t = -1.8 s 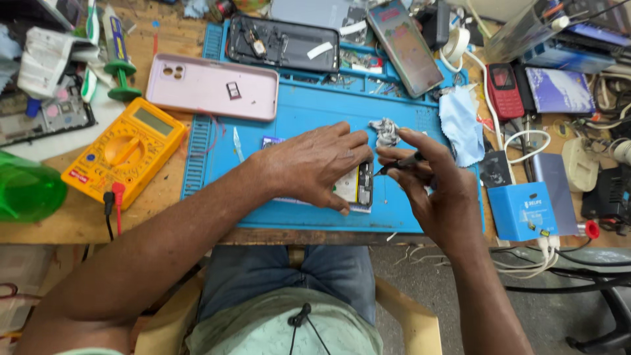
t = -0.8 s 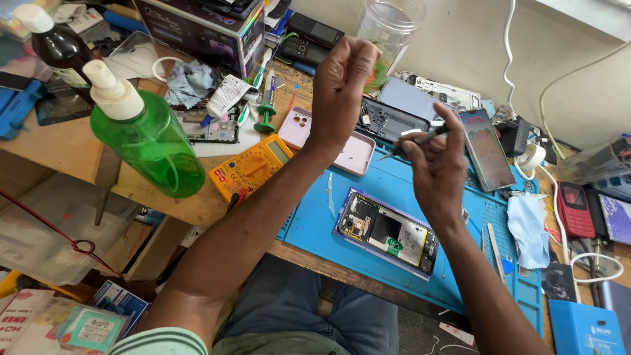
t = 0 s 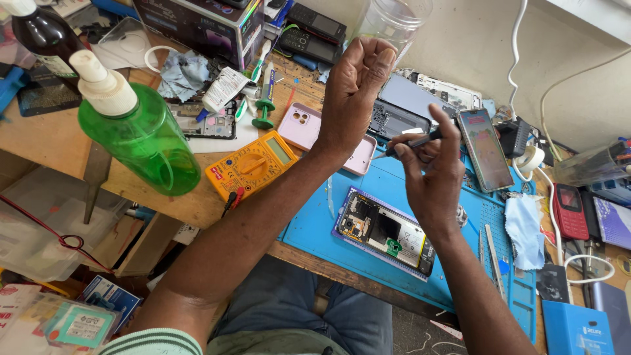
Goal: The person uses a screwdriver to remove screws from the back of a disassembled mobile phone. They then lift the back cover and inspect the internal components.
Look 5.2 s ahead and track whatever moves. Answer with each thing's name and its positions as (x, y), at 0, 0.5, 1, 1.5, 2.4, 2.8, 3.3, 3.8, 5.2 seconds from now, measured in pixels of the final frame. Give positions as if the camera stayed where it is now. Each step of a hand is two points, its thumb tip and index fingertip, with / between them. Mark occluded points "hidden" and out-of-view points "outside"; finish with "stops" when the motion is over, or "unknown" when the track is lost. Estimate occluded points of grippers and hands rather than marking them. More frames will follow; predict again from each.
black and silver precision screwdriver: (414, 143) (404, 149) (417, 152) (508, 230) (492, 244) (490, 243) (481, 229) (478, 221) (475, 223)
opened phone with exposed battery: (386, 232) (386, 232) (386, 232) (386, 232) (390, 241) (389, 240) (396, 237) stops
left hand: (387, 58)/(393, 58) (408, 76)/(407, 78) (409, 80)/(409, 81) (429, 206)/(431, 200) (416, 240)/(426, 228) (415, 240)/(425, 228) (404, 273)/(426, 227) stops
right hand: (401, 145)/(433, 109) (388, 154)/(414, 116) (407, 154)/(443, 118) (492, 223)/(555, 215) (481, 240)/(534, 228) (479, 240)/(531, 229) (457, 226)/(495, 207) (457, 223)/(486, 196) (458, 223)/(493, 197)

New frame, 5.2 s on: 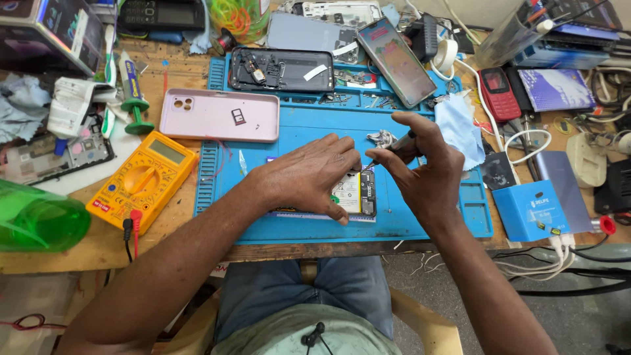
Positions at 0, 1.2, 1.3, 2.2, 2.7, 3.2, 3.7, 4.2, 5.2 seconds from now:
black and silver precision screwdriver: (395, 147) (391, 145) (396, 144) (271, 79) (284, 79) (419, 135) (425, 172) stops
opened phone with exposed battery: (330, 191) (328, 191) (330, 189) (306, 194) (306, 194) (306, 194) (318, 197) (317, 196) (318, 192)
left hand: (340, 227)/(350, 172) (340, 225)/(351, 172) (340, 226)/(350, 173) outside outside (332, 113)/(331, 100) (348, 182)/(358, 163) (349, 184)/(358, 167) (356, 194)/(361, 179)
right hand: (379, 153)/(403, 112) (376, 156)/(392, 116) (379, 155)/(395, 118) (263, 85)/(271, 30) (274, 84)/(289, 25) (401, 135)/(453, 99) (414, 171)/(463, 141) (412, 170)/(460, 144) (412, 169)/(459, 147)

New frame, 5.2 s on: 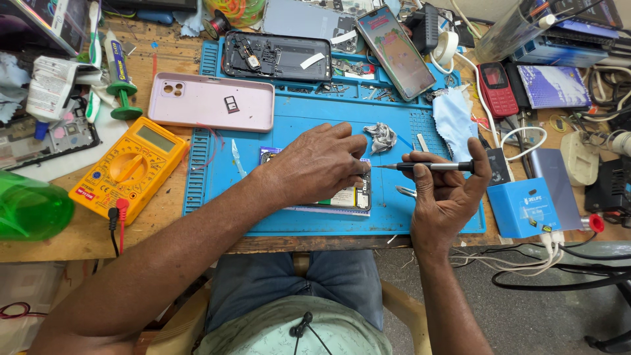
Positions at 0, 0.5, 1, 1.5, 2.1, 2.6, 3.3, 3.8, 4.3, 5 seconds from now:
black and silver precision screwdriver: (429, 167) (428, 167) (430, 170) (425, 168) (403, 151) (398, 150) (397, 144) (402, 145) (389, 138) (414, 121)
left hand: (358, 189)/(363, 174) (356, 187)/(364, 171) (357, 189)/(363, 173) (351, 201)/(361, 171) (338, 226)/(356, 167) (337, 224)/(351, 167) (334, 221)/(341, 168) (344, 221)/(354, 161) (337, 219)/(342, 164) (331, 224)/(338, 164)
right hand: (416, 165)/(466, 144) (417, 166)/(464, 145) (418, 167)/(468, 147) (412, 169)/(458, 148) (384, 151)/(403, 112) (373, 151)/(393, 112) (373, 156)/(395, 112) (382, 158)/(396, 105) (376, 151)/(390, 98) (383, 136)/(406, 85)

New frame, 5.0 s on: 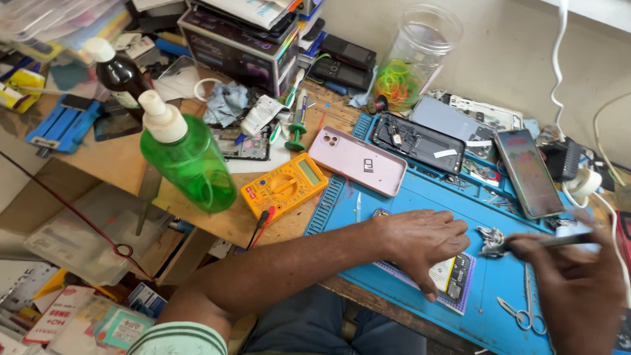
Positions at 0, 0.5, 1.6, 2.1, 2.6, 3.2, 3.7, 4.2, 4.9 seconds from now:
black and silver precision screwdriver: (548, 243) (429, 158) (539, 285) (530, 282) (528, 282) (526, 281) (528, 282) (524, 282) (509, 266)
left hand: (425, 300)/(447, 248) (354, 58)/(367, 55) (463, 248)/(468, 237) (449, 256)/(455, 242) (450, 257)/(456, 243) (451, 258)/(457, 243) (451, 258)/(457, 244) (451, 258)/(457, 244) (437, 286)/(455, 252)
right hand: (510, 243)/(550, 209) (419, 160)/(449, 122) (533, 277)/(583, 270) (524, 276)/(569, 268) (524, 276)/(567, 268) (523, 275)/(565, 267) (524, 276)/(566, 268) (521, 276)/(564, 268) (490, 269)/(522, 242)

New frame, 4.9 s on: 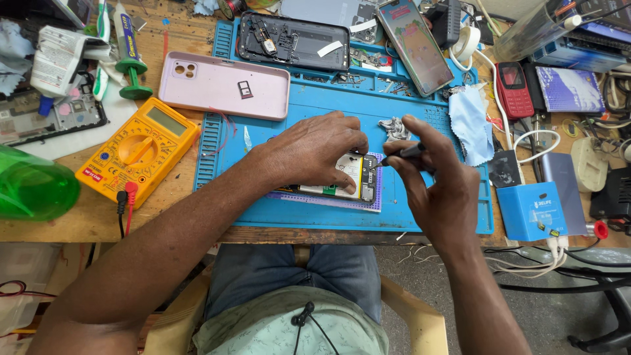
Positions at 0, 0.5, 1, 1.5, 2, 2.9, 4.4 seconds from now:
black and silver precision screwdriver: (406, 153) (410, 154) (417, 147) (411, 145) (407, 146) (267, 37) (431, 201)
opened phone with exposed battery: (323, 175) (327, 177) (327, 172) (328, 176) (325, 175) (305, 175) (320, 181)
left hand: (349, 198)/(360, 156) (350, 195)/(362, 157) (351, 195)/(364, 158) (351, 195)/(363, 156) (348, 194)/(362, 153) outside (350, 197)/(368, 160)
right hand: (391, 162)/(412, 124) (389, 159)/(413, 117) (394, 158)/(419, 115) (389, 153)/(416, 108) (387, 160)/(403, 113) (258, 37)/outside (431, 200)/(473, 173)

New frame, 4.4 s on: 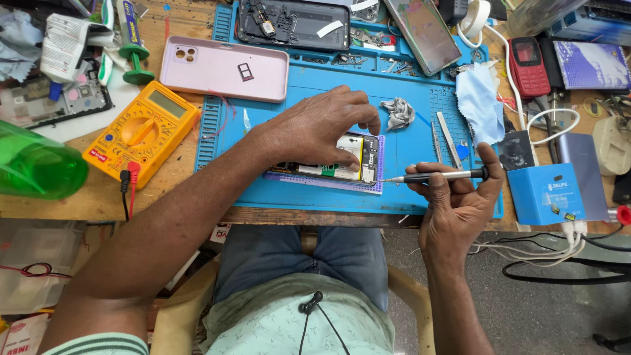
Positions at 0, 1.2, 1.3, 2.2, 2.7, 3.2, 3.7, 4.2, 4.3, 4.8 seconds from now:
black and silver precision screwdriver: (438, 176) (437, 179) (439, 180) (436, 182) (407, 167) (414, 163) (411, 156) (409, 168) (416, 160) (462, 167)
opened phone with exposed battery: (324, 157) (323, 156) (323, 157) (323, 156) (323, 151) (325, 147) (324, 148) (323, 149) (323, 143) (327, 154)
left hand: (356, 173)/(374, 135) (351, 199)/(367, 188) (351, 199)/(368, 188) (346, 198)/(374, 170) (350, 186)/(373, 162) (352, 183)/(374, 161) (352, 183)/(375, 161) (351, 182)/(374, 160) (349, 180)/(372, 158) (283, 74)/(285, 71)
right hand: (437, 174)/(482, 147) (436, 177)/(480, 152) (438, 178)/(482, 156) (431, 179)/(476, 160) (382, 171)/(409, 131) (393, 170)/(420, 128) (386, 173)/(411, 130) (393, 172)/(413, 131) (387, 168)/(413, 129) (439, 159)/(521, 130)

